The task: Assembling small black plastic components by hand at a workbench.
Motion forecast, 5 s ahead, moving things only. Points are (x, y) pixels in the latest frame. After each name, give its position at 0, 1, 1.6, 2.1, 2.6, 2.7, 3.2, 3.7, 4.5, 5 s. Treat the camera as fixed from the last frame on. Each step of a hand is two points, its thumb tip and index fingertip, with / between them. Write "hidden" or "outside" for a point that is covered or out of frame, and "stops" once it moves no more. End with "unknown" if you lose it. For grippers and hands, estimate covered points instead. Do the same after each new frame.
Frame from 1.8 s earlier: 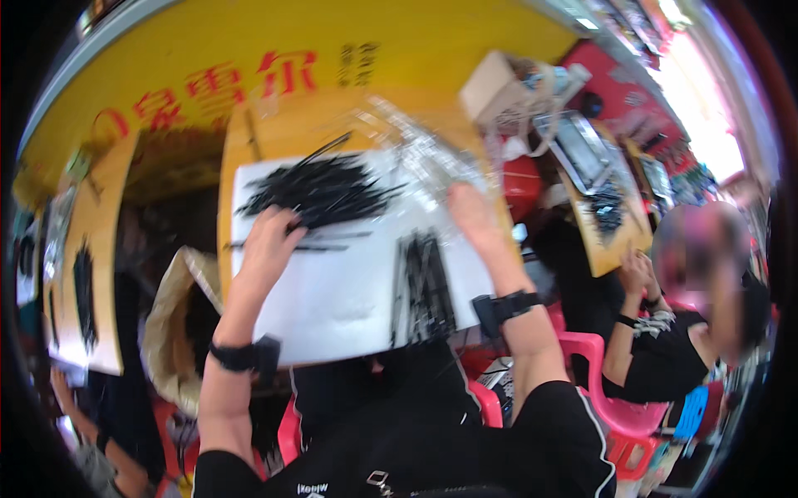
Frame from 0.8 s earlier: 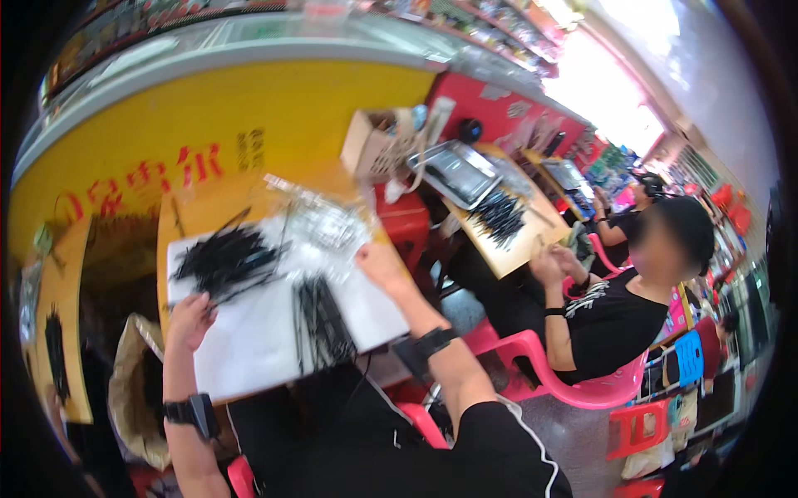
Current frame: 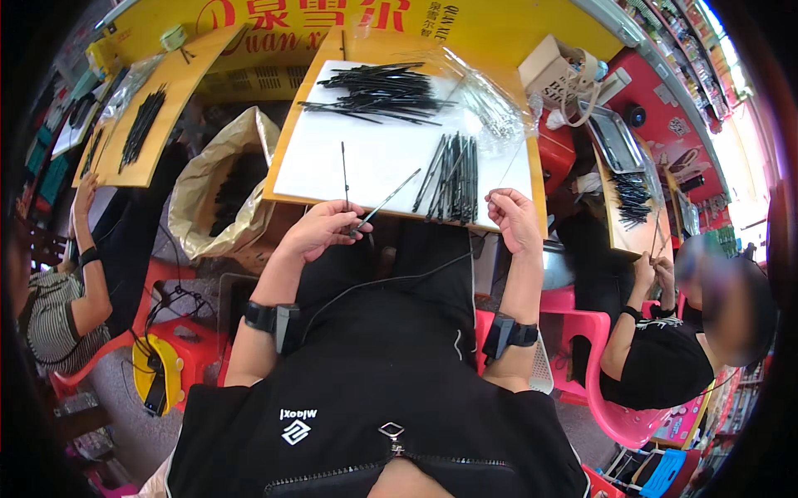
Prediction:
black hinged rib: (362, 214) (392, 214) (403, 218) (390, 224) (393, 227) (393, 227) (387, 225) (377, 216) (406, 211) (426, 202)
thin silver wire: (509, 168) (433, 192) (446, 196) (438, 202) (430, 196) (430, 197) (441, 201) (430, 204) (434, 202) (441, 193)
left hand: (355, 213)/(361, 213) (371, 238)/(384, 235) (378, 237)/(387, 214) (383, 215)/(388, 222) (387, 221)/(393, 225) (387, 222)/(394, 225) (388, 226)/(392, 227) (378, 226)/(381, 225) (396, 238)/(387, 245) (401, 241)/(403, 238)
right hand: (493, 193)/(491, 192) (415, 216)/(410, 215) (421, 211)/(418, 209) (409, 221)/(408, 218) (408, 222)/(407, 222) (409, 221)/(408, 221) (414, 218)/(412, 214) (409, 221)/(407, 210) (413, 219)/(410, 220) (421, 211)/(415, 206)

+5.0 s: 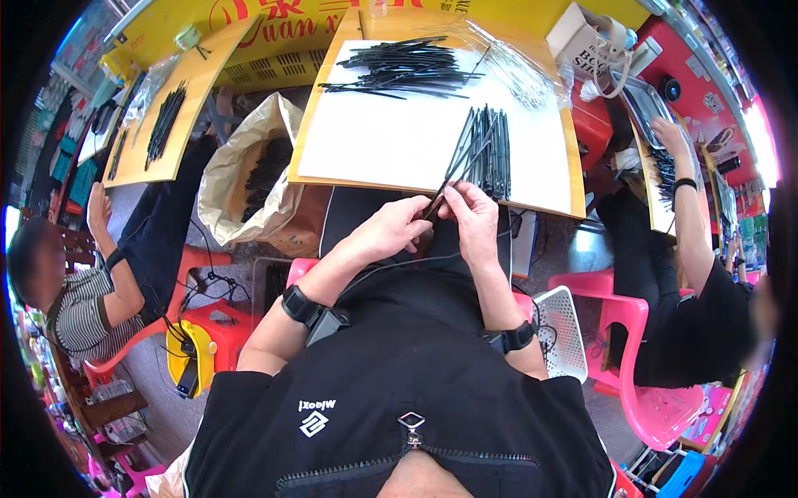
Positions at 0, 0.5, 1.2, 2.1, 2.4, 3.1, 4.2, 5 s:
black hinged rib: (454, 178) (465, 153) hidden hidden hidden hidden hidden hidden
black hinged rib: hidden hidden (401, 86) (392, 169) (396, 175) (399, 185) (393, 159) (414, 158)
thin silver wire: hidden hidden hidden hidden hidden (522, 91) (482, 100) (453, 136)
left hand: (429, 219)/(431, 216) (451, 168)/(439, 161) (389, 97)/(383, 89) (381, 170)/(382, 174) (383, 176)/(387, 180) (391, 194)/(392, 199) (387, 161)/(389, 161) (405, 153)/(415, 158)
right hand: (449, 187)/(443, 182) (489, 180)/(490, 165) (546, 173)/(546, 164) (517, 93)/(519, 96) (522, 94)/(524, 97) (538, 115)/(541, 119) (485, 116)/(483, 112) (440, 153)/(438, 153)

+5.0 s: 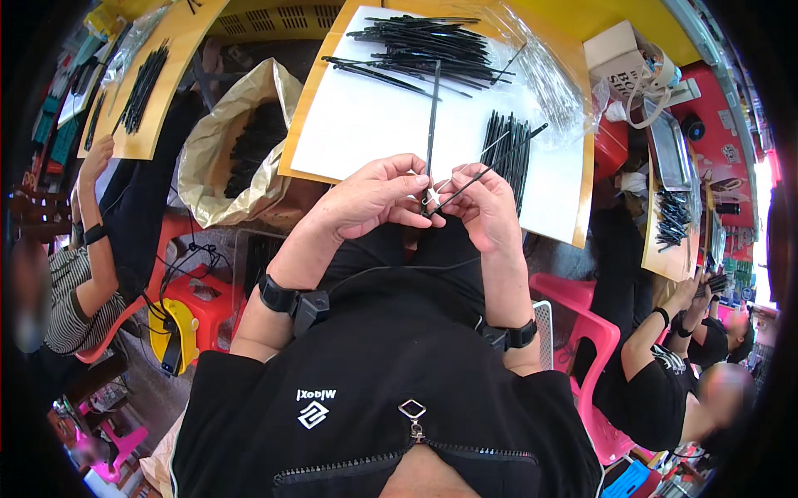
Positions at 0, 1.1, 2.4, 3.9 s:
left hand: (423, 174)/(431, 179) (421, 182)/(429, 186) (426, 201)/(424, 203) (431, 199)/(428, 204)

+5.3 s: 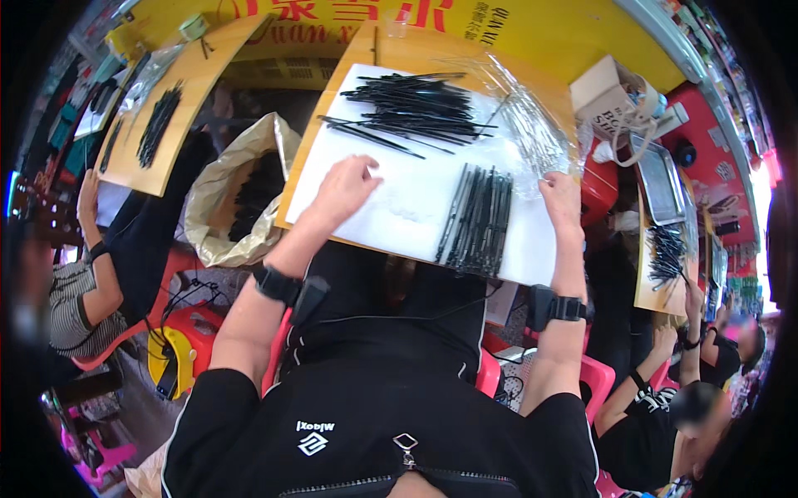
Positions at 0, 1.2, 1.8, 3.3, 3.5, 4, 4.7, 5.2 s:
black hinged rib: hidden (358, 188) (386, 251) (402, 277) (403, 276) (391, 266) (417, 250) (426, 252)
thin silver wire: hidden (448, 233) (445, 235) (442, 249) (443, 245) (451, 268) (455, 254) (458, 254)
left hand: (376, 179)/(373, 165) (344, 193)/(343, 193) (373, 277)/(381, 264) (394, 277)/(410, 269) (396, 279)/(410, 272) (392, 278)/(396, 275) (401, 284)/(400, 285) (411, 286)/(405, 292)
right hand: (538, 179)/(544, 179) (431, 264)/(425, 258) (431, 250)/(427, 246) (429, 260)/(425, 258) (429, 261)/(425, 259) (429, 271)/(426, 255) (434, 269)/(428, 262) (438, 265)/(434, 268)

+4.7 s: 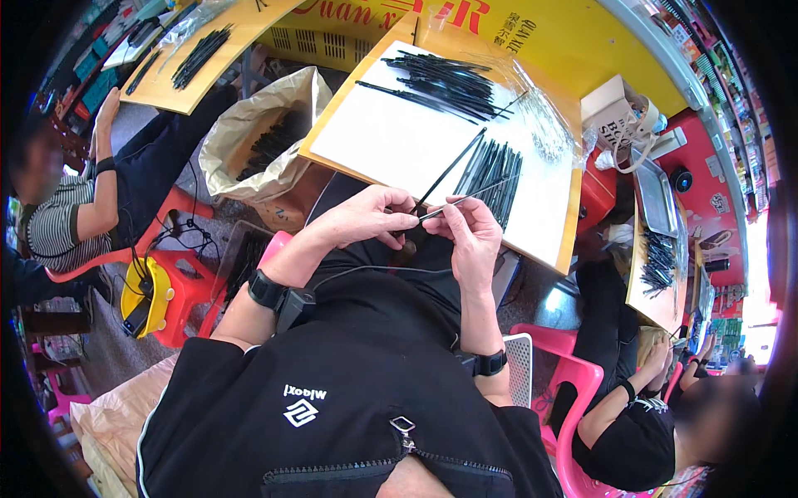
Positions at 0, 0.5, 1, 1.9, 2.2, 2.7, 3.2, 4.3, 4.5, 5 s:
black hinged rib: (436, 187) (443, 193) (461, 164) hidden hidden hidden hidden hidden hidden hidden
black hinged rib: (397, 93) (397, 93) (397, 93) (400, 98) (387, 107) (368, 125) (360, 133) (449, 184) (426, 208) (411, 210)
thin silver wire: hidden hidden hidden hidden hidden hidden hidden (503, 174) (480, 187) (471, 197)
left hand: (416, 217)/(413, 222) (424, 223)/(416, 231) (441, 196)/(439, 188) (356, 95)/(360, 96) (345, 116)/(349, 112) (333, 146)/(325, 143) (324, 166)/(317, 160) (398, 200)/(403, 195) (412, 203)/(417, 204) (404, 194)/(411, 202)
right hand: (450, 206)/(445, 200) (453, 207)/(448, 211) (511, 199)/(512, 186) (502, 203)/(501, 193) (502, 204)/(500, 194) (558, 161)/(557, 159) (543, 143)/(544, 145) (496, 190)/(494, 188) (459, 196)/(457, 193) (443, 206)/(446, 201)

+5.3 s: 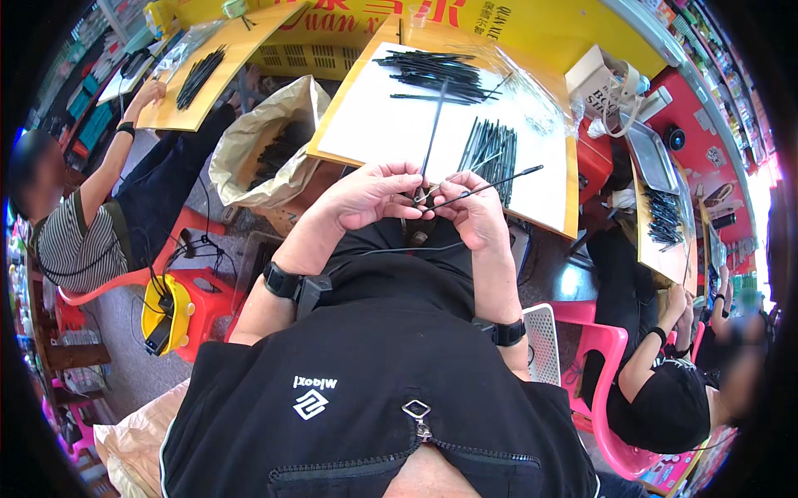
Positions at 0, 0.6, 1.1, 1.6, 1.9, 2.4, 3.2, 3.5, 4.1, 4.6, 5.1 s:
black hinged rib: (425, 178) (425, 184) (422, 185) (404, 177) (413, 182) (420, 179) (428, 177) (434, 175) (464, 153) hidden hidden
black hinged rib: (430, 98) (430, 98) (430, 98) (430, 98) (430, 98) (430, 98) (430, 98) (430, 98) (430, 98) (437, 101) (409, 126)
left hand: (415, 174)/(422, 180) (415, 177)/(421, 183) (414, 182)/(422, 186) (408, 185)/(412, 183) (411, 198)/(416, 195) (411, 206)/(408, 201) (420, 199)/(410, 207) (426, 199)/(420, 204) (459, 170)/(454, 160) (399, 101)/(400, 101) (368, 148)/(369, 146)
right hand: (446, 180)/(447, 179) (443, 182)/(443, 182) (443, 183)/(445, 182) (443, 188)/(439, 171) (445, 184)/(441, 176) (446, 182)/(440, 179) (442, 181)/(438, 182) (446, 180)/(442, 182) (506, 171)/(508, 162) (531, 177)/(529, 170) (533, 122)/(535, 122)

